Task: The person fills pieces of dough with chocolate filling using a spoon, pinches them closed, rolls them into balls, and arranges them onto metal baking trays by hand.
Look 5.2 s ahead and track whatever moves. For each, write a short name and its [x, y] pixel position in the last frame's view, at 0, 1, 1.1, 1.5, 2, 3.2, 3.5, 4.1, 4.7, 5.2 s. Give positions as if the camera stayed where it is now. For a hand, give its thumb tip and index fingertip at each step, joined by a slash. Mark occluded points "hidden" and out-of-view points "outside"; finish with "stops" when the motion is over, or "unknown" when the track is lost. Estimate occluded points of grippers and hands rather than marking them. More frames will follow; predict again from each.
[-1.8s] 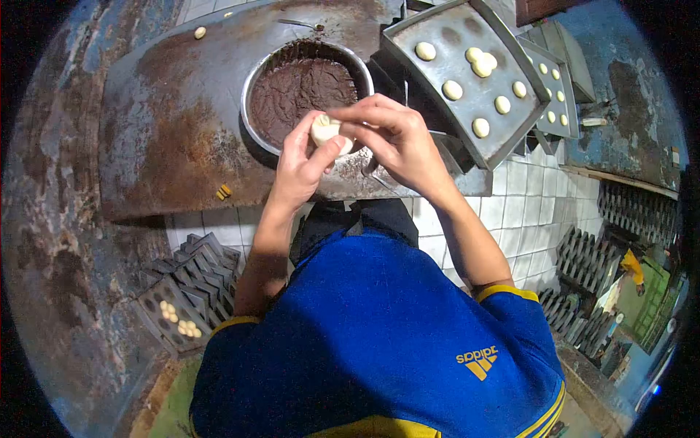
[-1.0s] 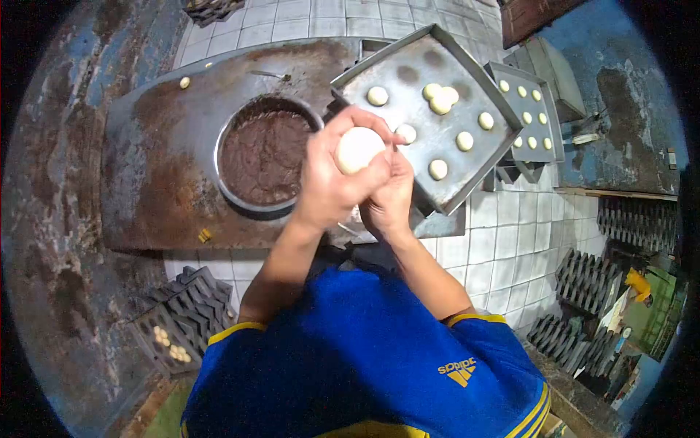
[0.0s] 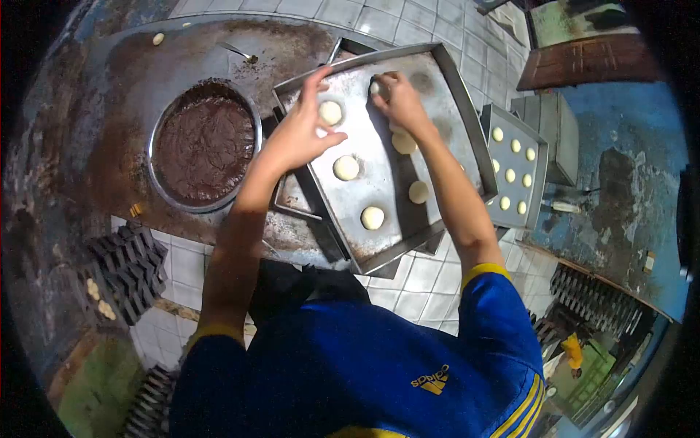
white dough ball: [429, 143] [442, 163] [456, 182] [350, 183] [166, 211] [139, 217] [140, 214] [144, 197] [154, 231] [140, 229]
metal spoon: [265, 240] [265, 240] [265, 240] [265, 240] [265, 240] [203, 194] [185, 201] [188, 229] hidden hidden
left hand: [345, 136]/[326, 69] [413, 166]/[409, 154] [415, 162]/[406, 151] [334, 144]/[340, 165] [116, 182]/[135, 183] [137, 221]/[138, 213] [141, 219]/[139, 209] [145, 204]/[143, 193] [152, 249]/[157, 232] [123, 241]/[135, 225]
right hand: [373, 97]/[380, 76] [453, 176]/[447, 159] [462, 202]/[451, 181] [328, 207]/[335, 184] [127, 204]/[140, 195] [205, 198]/[206, 192] [190, 205]/[190, 198] [192, 239]/[190, 231] [136, 265]/[127, 220] [109, 265]/[103, 209]

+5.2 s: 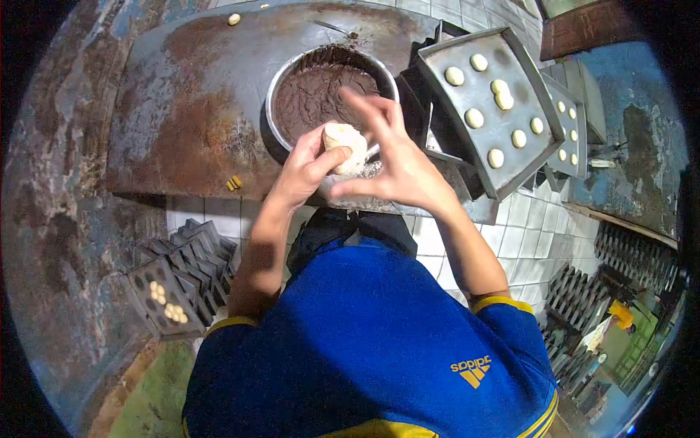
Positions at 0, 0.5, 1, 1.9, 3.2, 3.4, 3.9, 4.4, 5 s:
white dough ball: [345, 148] [344, 132] [376, 120] [572, 145] [510, 62] [505, 57] stops
left hand: [348, 148]/[356, 134] [356, 135]/[357, 123] [374, 104]/[380, 99] [604, 158]/[603, 111] [514, 81]/[498, 42] [503, 78]/[490, 46] [498, 69]/[487, 43] [502, 88]/[491, 63] [508, 96]/[518, 83]
right hand: [338, 170]/[347, 99] [362, 134]/[355, 114] [385, 117]/[382, 101] [582, 150]/[575, 121] [500, 57]/[503, 43] [510, 45]/[499, 40] [507, 44]/[503, 36] [500, 42]/[482, 39] [519, 104]/[517, 94]

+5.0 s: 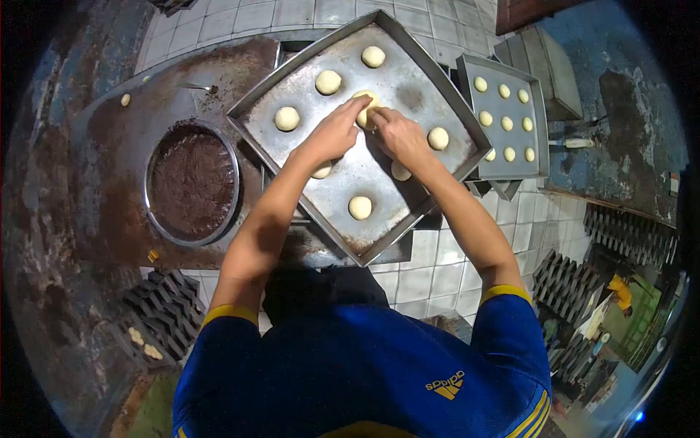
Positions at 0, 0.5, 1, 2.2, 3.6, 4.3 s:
white dough ball: [369, 118] [357, 198] [198, 195] [163, 252] [162, 246] [176, 252]
metal spoon: [279, 258] [279, 258] [279, 258] [215, 231] [177, 244] hidden
left hand: [352, 125]/[369, 100] [351, 128]/[359, 126] [138, 198]/[169, 208] [160, 261]/[156, 250] [156, 257]/[152, 246] [173, 274]/[172, 251]
right hand: [381, 128]/[375, 114] [369, 202]/[356, 186] [160, 210]/[171, 206] [212, 248]/[205, 239] [177, 272]/[161, 260] [151, 286]/[145, 253]

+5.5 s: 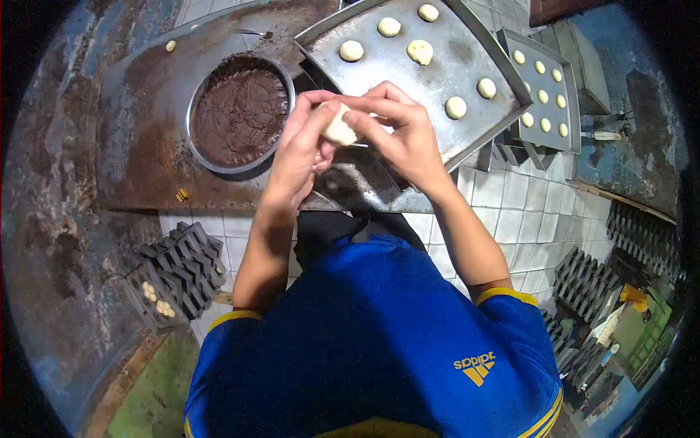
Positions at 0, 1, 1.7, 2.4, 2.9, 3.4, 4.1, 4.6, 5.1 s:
white dough ball: [340, 126] [392, 65] [461, 41] stops
white dough ball: [420, 51] [420, 51] [420, 51] [420, 51] [413, 62] [257, 104] [223, 173] [178, 180] [181, 200]
left hand: [332, 105]/[338, 100] [429, 58]/[383, 13] [430, 51]/outside [304, 95]/[259, 64] [336, 78]/[327, 66] [200, 78]/[241, 81] [222, 178]/[218, 154] [178, 183]/[179, 174] [180, 200]/[182, 192]
right hand: [345, 136]/[340, 102] [435, 131]/[427, 113] [458, 44]/[463, 29] [448, 31]/[451, 19] [417, 61]/[411, 55] [236, 72]/[245, 77] [262, 155]/[279, 157] [292, 183]/[298, 176] [288, 205]/[291, 198]

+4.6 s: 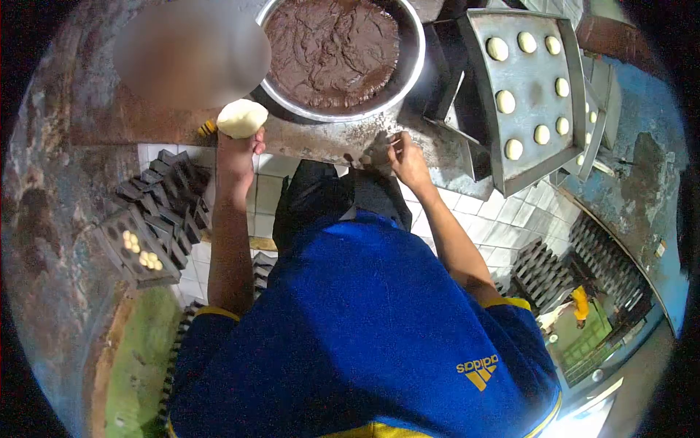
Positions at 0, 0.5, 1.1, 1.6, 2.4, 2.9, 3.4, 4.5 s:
white dough ball: [242, 118] [232, 146] [281, 272] [320, 239] [323, 248] [304, 255] [286, 244] [245, 133]
metal spoon: [390, 159] [390, 159] [390, 159] [390, 159] [345, 157] [359, 169] [460, 261] [312, 115]
left hand: [255, 126]/[250, 111] [240, 148]/[240, 134] [283, 267]/[279, 262] [320, 230]/[318, 229] [319, 234]/[317, 233] [311, 258]/[308, 248] [299, 239]/[291, 234] [262, 145]/[251, 128]
right hand: [389, 150]/[395, 143] [368, 169]/[369, 160] [367, 210]/[361, 202] [385, 145]/[383, 137] [373, 143]/[375, 142] [384, 234]/[383, 225] [397, 113]/[388, 101] [372, 99]/[361, 96]

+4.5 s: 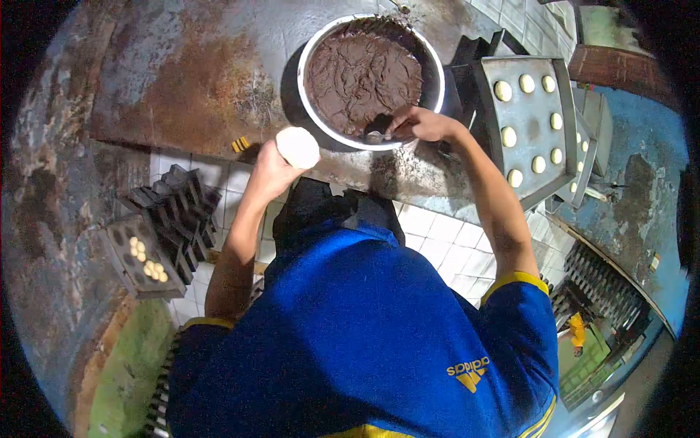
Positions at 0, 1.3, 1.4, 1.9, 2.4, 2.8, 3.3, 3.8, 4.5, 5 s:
white dough ball: [297, 148] [372, 139] [374, 138] [371, 123] [397, 116] [490, 126] [572, 180] [568, 161] [540, 133] [540, 133]
metal spoon: [382, 136] hidden hidden hidden [412, 191] [412, 191] hidden hidden hidden hidden
left hand: [315, 160]/[305, 144] [374, 167]/[385, 141] [385, 175]/[394, 145] [393, 132]/[409, 115] [423, 131]/[423, 118] [537, 166]/[531, 129] [611, 224]/[620, 197] [582, 176]/[592, 157] [509, 156]/[489, 133] [500, 154]/[502, 152]
right hand: [402, 131]/[392, 129] [376, 183]/[401, 124] [377, 174]/[394, 124] [379, 171]/[417, 100] [452, 159]/[455, 120] [532, 163]/[523, 137] [592, 217]/[590, 193] [596, 185]/[598, 171] [565, 123]/[546, 113] [577, 173]/[591, 168]

